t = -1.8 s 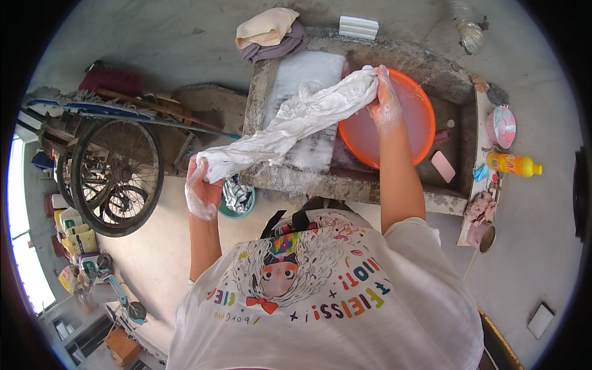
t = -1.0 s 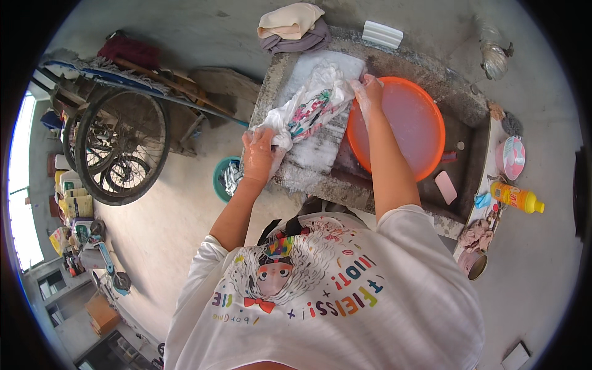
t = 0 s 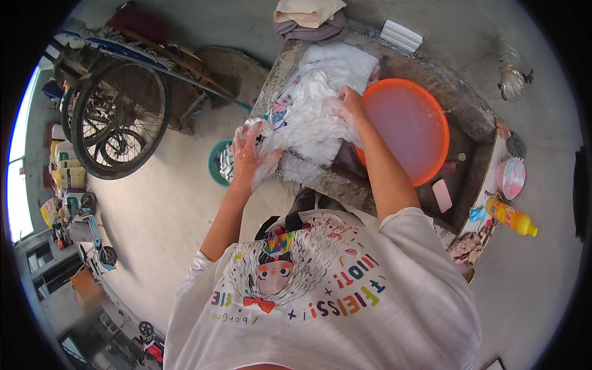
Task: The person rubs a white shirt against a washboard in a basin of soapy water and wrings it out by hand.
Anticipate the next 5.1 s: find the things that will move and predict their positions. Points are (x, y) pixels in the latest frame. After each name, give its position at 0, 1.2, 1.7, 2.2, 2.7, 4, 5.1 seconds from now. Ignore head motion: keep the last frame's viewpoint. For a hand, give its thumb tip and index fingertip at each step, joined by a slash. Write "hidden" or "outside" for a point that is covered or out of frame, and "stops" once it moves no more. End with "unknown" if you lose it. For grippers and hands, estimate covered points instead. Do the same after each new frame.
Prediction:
white shirt with colorful print: (305, 113) (295, 109) (298, 113) (324, 103) (324, 92) (311, 123) (324, 102)
left hand: (274, 154)/(259, 122) (256, 166)/(247, 151) (257, 142)/(248, 124) (320, 87)/(320, 80) (321, 69)/(319, 65) (304, 138)/(305, 129) (322, 90)/(324, 82)
right hand: (329, 98)/(337, 96) (344, 65)/(347, 65) (311, 81)/(322, 69) (333, 100)/(333, 89) (336, 78)/(338, 75) (316, 126)/(322, 113) (329, 87)/(337, 85)

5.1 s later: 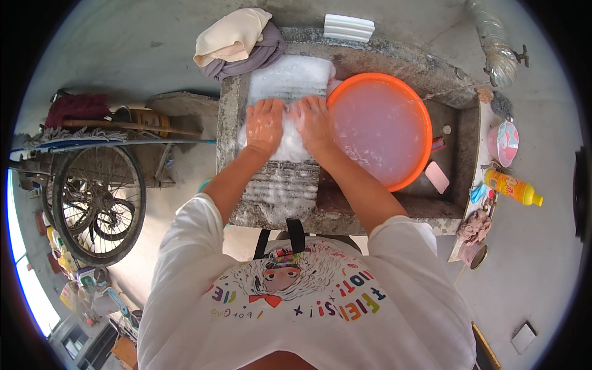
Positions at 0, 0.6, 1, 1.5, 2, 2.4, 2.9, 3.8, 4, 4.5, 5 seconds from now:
white shirt with colorful print: (289, 131) (284, 123) (288, 129) (282, 122) (285, 119) (285, 138) (283, 129) (291, 148) (287, 111) (294, 117) (293, 130)
left hand: (282, 118)/(281, 109) (273, 111)/(270, 104) (278, 115)/(278, 107) (271, 110)/(272, 103) (271, 105)/(271, 95) (280, 126)/(278, 122) (270, 114)/(269, 109) (283, 137)/(283, 129) (276, 98)/(271, 93) (269, 122)/(259, 109) (264, 139)/(268, 135)
right hand: (289, 114)/(296, 108) (291, 106)/(297, 103) (290, 108)/(297, 100) (290, 99)/(293, 88) (294, 95)/(298, 89) (288, 123)/(292, 115) (286, 114)/(293, 106) (294, 143)/(298, 130) (304, 89)/(310, 83) (236, 222)/(230, 198) (387, 138)/(390, 132)

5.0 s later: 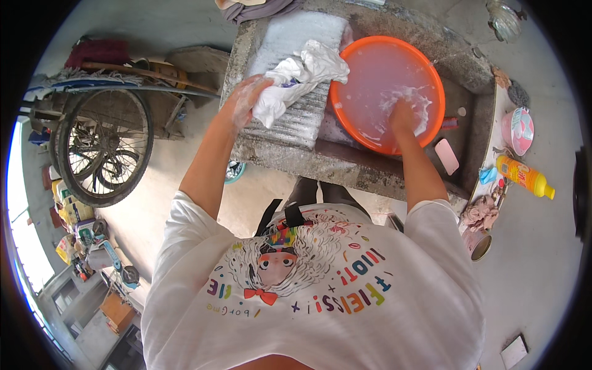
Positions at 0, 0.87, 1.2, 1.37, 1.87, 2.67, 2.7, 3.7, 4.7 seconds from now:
white shirt with colorful print: (299, 76) (305, 67) (273, 68) (274, 65) (289, 91) (285, 66) (287, 68) (292, 77) (289, 78)
left hand: (268, 80)/(273, 80) (261, 86)/(254, 70) (243, 68)/(234, 45) (248, 80)/(240, 60) (284, 99)/(280, 99) (279, 54)/(278, 47) (279, 56)/(276, 50) (288, 70)/(286, 61) (287, 77)/(286, 62)
right hand: (397, 105)/(401, 100) (344, 52)/(344, 62) (319, 66)/(313, 65) (318, 43)/(310, 41) (294, 101)/(296, 99) (297, 55)/(303, 45) (296, 56)/(302, 48) (300, 65)/(305, 62) (296, 71)/(302, 65)

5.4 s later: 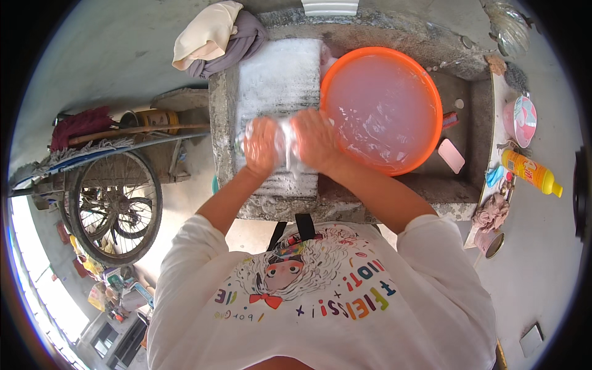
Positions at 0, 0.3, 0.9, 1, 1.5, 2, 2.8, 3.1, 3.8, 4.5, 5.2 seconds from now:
white shirt with colorful print: (287, 142) (284, 139) (288, 164) (282, 131) (282, 130) (212, 136) (259, 158) (263, 147) (276, 136) (280, 110) (283, 116)
left hand: (285, 133)/(277, 121) (285, 133)/(282, 122) (287, 159)/(280, 145) (275, 125)/(270, 116) (216, 142)/(215, 140) (131, 230)/(131, 211) (231, 208)/(233, 202) (249, 210)/(240, 199) (274, 164)/(252, 142) (247, 122)/(245, 105) (238, 139)/(238, 123)
right hand: (294, 134)/(294, 126) (289, 134)/(296, 122) (293, 163)/(297, 151) (288, 123)/(291, 114) (356, 61)/(346, 63) outside (266, 73)/(283, 51) (257, 83)/(264, 75) (319, 100)/(314, 107) (382, 108)/(376, 107) (323, 122)/(325, 100)

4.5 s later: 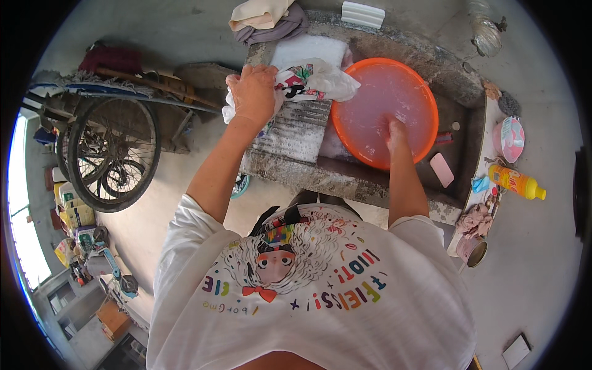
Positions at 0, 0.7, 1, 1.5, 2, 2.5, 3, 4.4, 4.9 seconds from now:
white shirt with colorful print: (301, 83) (300, 94) (305, 100) (297, 101) (297, 107) stops
left hand: (271, 85)/(273, 71) (256, 102)/(259, 90) (298, 82)/(295, 79) (296, 87)/(294, 82) (299, 93)/(295, 87) (293, 103)/(291, 92) (291, 114)/(288, 102) (298, 92)/(296, 90) (292, 99)/(292, 93)
right hand: (384, 112)/(380, 111) (332, 108)/(337, 92) (306, 84)/(315, 75) (304, 89)/(310, 84) (303, 94)/(308, 85) (299, 101)/(303, 89) (300, 110)/(307, 96) (301, 101)/(300, 92) (300, 103)/(303, 94)

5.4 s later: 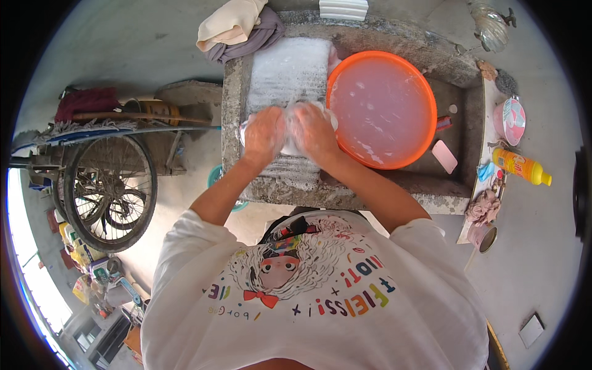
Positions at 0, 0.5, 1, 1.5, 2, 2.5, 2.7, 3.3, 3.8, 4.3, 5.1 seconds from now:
white shirt with colorful print: (290, 129) (289, 141) (291, 151) (293, 150) (292, 142) (309, 94) (293, 103) (289, 126) (280, 129) (281, 103) (271, 114)
left hand: (284, 121)/(281, 115) (285, 139)/(284, 132) (288, 148)/(286, 140) (294, 148)/(292, 143) (286, 129)/(283, 115) (287, 108)/(275, 94) (263, 131)/(259, 126) (264, 150)/(246, 132) (257, 113)/(244, 112) (220, 124)/(221, 123) (227, 142)/(227, 133)
right hand: (292, 126)/(291, 114) (294, 141)/(293, 126) (293, 153)/(294, 138) (295, 154)/(297, 143) (296, 135)/(295, 121) (336, 67)/(332, 71) (336, 55)/(330, 56) (394, 113)/(392, 113) (316, 137)/(312, 125) (319, 37)/(320, 26) (351, 22)/(348, 26)

